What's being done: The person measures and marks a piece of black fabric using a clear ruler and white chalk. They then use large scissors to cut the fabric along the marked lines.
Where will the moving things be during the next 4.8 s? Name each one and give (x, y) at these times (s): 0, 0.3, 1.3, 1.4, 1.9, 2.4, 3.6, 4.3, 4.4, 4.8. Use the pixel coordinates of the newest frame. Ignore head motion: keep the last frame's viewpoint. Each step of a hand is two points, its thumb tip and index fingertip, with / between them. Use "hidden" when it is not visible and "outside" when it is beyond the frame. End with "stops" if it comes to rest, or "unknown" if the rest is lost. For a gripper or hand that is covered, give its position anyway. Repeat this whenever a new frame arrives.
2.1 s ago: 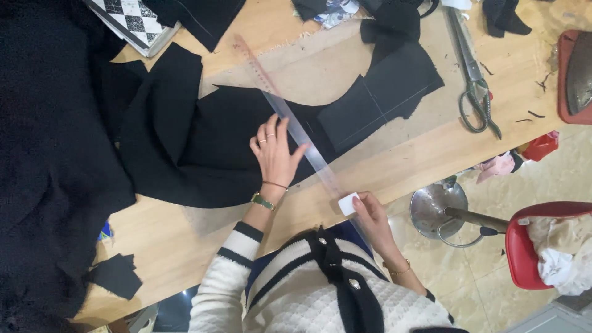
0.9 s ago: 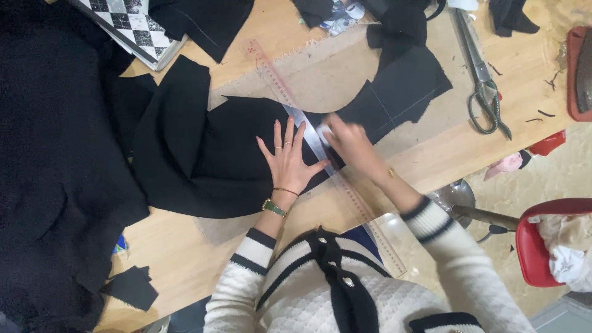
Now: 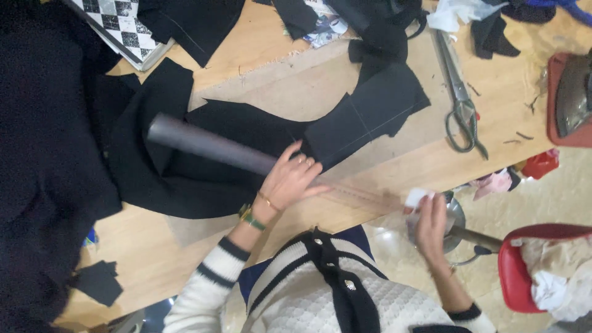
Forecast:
clear ruler with red markings: (301, 178) (322, 171) (340, 145) (339, 146) (336, 149) (333, 150) (331, 149) (385, 138) (390, 123) outside
white tailor's chalk: (417, 198) (408, 106) (431, 67) (431, 67) (430, 68) (429, 69) (412, 118) (394, 148) (409, 134) (491, 75)
left hand: (330, 190)/(318, 168) (314, 185)/(312, 169) (307, 161)/(310, 154) (308, 161)/(310, 154) (306, 161)/(309, 154) (306, 161)/(313, 152) (311, 156)/(335, 142) (351, 158)/(344, 153) (346, 150)/(337, 135) (294, 175)/(280, 163)
right hand: (426, 196)/(415, 202) (419, 101)/(412, 108) (441, 61)/(430, 66) (441, 61)/(430, 66) (441, 62)/(430, 68) (439, 61)/(429, 66) (416, 124)/(415, 123) (396, 147)/(395, 147) (410, 132)/(408, 134) (490, 72)/(491, 73)

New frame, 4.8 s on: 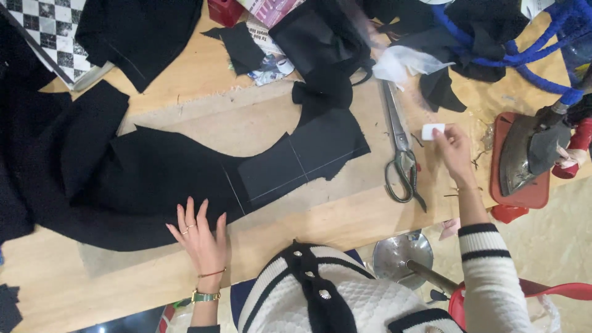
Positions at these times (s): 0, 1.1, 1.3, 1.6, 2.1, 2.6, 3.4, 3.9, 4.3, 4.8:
clear ruler with red markings: (370, 37) (429, 132) stops
large green-handled scissors: (401, 143) (401, 192) (367, 245) (270, 291) (243, 255) (240, 243) (238, 216) (328, 259) (321, 221) (316, 210)
left hand: (223, 213)/(206, 200) (207, 224)/(214, 219) (207, 224)/(217, 221) (208, 225)/(217, 223) (212, 229)/(219, 225) (209, 229)/(216, 225) (209, 228)/(216, 223) (221, 216)/(222, 205) (263, 212)/(260, 197) (263, 211)/(261, 197)
right hand: (432, 128)/(435, 129) (381, 219)/(389, 205) (329, 265)/(349, 232) (275, 314)/(266, 316) (231, 270)/(249, 247) (227, 253)/(242, 236) (222, 221)/(235, 223) (332, 272)/(327, 285) (322, 228)/(316, 216) (315, 222)/(312, 216)

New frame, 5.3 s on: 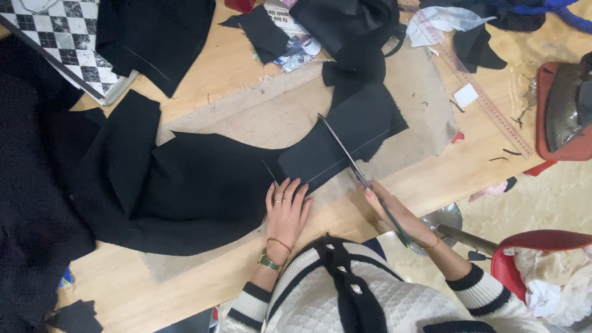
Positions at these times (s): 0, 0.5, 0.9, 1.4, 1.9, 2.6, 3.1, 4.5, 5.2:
large green-handled scissors: (360, 176) (388, 186) (415, 171) (396, 111) (397, 82) (396, 103) (371, 83) (410, 181) (408, 183)
rectangular black fabric piece with chalk line: (310, 159) (310, 159) (306, 159) (356, 155) (366, 120) (358, 145) (313, 131) (318, 134) (321, 134)
irregular tapered black fabric piece: (363, 106) (363, 106) (363, 106) (363, 106) (363, 106) (328, 119) (274, 145) (262, 148) (262, 148)
left hand: (311, 200)/(307, 185) (302, 192)/(304, 184) (292, 179)/(276, 167) (345, 151)/(341, 148) (354, 120)/(326, 107) (334, 126)/(320, 122) (259, 140)/(226, 150) (341, 173)/(341, 168) (343, 172)/(343, 169)
right hand: (361, 185)/(357, 188) (404, 198)/(380, 205) (412, 187)/(405, 182) (383, 144)/(382, 131) (394, 105)/(402, 94) (390, 127)/(395, 114) (363, 107)/(369, 90) (404, 201)/(404, 191) (403, 204)/(402, 193)

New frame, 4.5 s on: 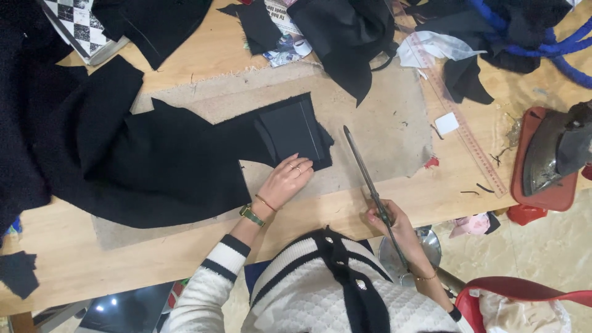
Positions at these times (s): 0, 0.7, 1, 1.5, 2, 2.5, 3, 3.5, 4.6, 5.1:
large green-handled scissors: (375, 195) (372, 197) (372, 198) (372, 206) (369, 215) (363, 217) (371, 239) (347, 203) (337, 186) (332, 170)
left hand: (309, 175)/(310, 170) (311, 174)/(312, 171) (312, 173)/(313, 170) (310, 168)/(312, 160) (311, 164)/(311, 153) (316, 170)/(311, 153) (303, 142)/(295, 116) (304, 139)/(296, 112) stops
right hand: (364, 214)/(367, 205) (362, 216)/(366, 206) (362, 216)/(366, 206) (361, 225)/(365, 214) (356, 234)/(361, 222) (352, 237)/(357, 226) (378, 252)/(358, 245) (345, 214)/(342, 208) (333, 193)/(333, 199) (323, 178)/(326, 187)

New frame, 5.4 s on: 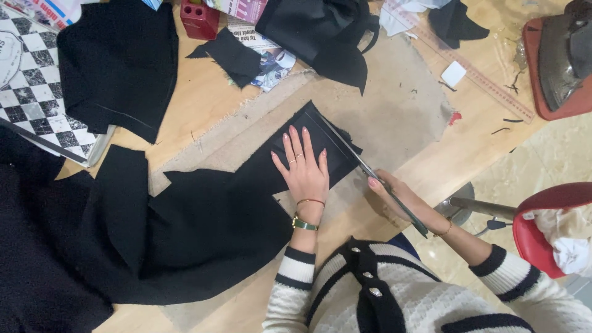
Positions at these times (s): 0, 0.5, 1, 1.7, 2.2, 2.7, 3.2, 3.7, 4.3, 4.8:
large green-handled scissors: (368, 171) (359, 161) (360, 161) (412, 246) (395, 250) (405, 245) (402, 247) (395, 247) (359, 221) (355, 222)
left hand: (324, 151)/(307, 128) (323, 149)/(306, 128) (323, 150)/(306, 128) (294, 172)/(279, 153) (300, 175)/(285, 154) (336, 194)/(326, 182) (312, 186)/(312, 186) (300, 178)/(290, 156) stops
right hand: (365, 176)/(364, 179) (354, 174)/(358, 176) (356, 165)/(360, 174) (424, 259)/(405, 265) (407, 266)/(388, 267) (425, 258)/(395, 260) (420, 262)/(393, 261) (404, 261)/(383, 263) (360, 236)/(354, 225) (353, 231)/(351, 225)

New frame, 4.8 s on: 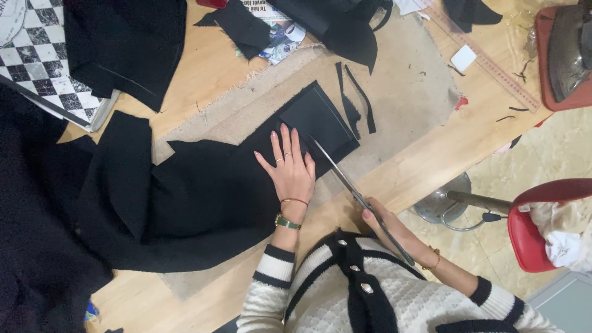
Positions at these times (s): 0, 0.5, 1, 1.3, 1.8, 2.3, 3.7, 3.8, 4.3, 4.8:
large green-handled scissors: (359, 198) (349, 187) (346, 178) (336, 167) (338, 170) (348, 183) (336, 166) (338, 166) (333, 162) (337, 160)
irregular tapered black fabric piece: (259, 146) (259, 146) (259, 146) (259, 146) (259, 146) (296, 143) stops
left hand: (306, 153)/(295, 128) (305, 153)/(293, 128) (306, 152)/(294, 126) (306, 152)/(295, 125) (307, 153)/(299, 127) (289, 126)/(289, 109) (285, 120)/(283, 113) (285, 120)/(283, 113) (284, 120)/(277, 109) (292, 122)/(275, 110)
right hand: (358, 205)/(354, 202) (344, 194)/(346, 197) (338, 183)/(346, 183) (329, 180)/(334, 188) (332, 182)/(335, 187) (341, 194)/(345, 193) (331, 181)/(337, 185) (332, 176)/(337, 182) (327, 175)/(334, 182) (334, 165)/(339, 176)

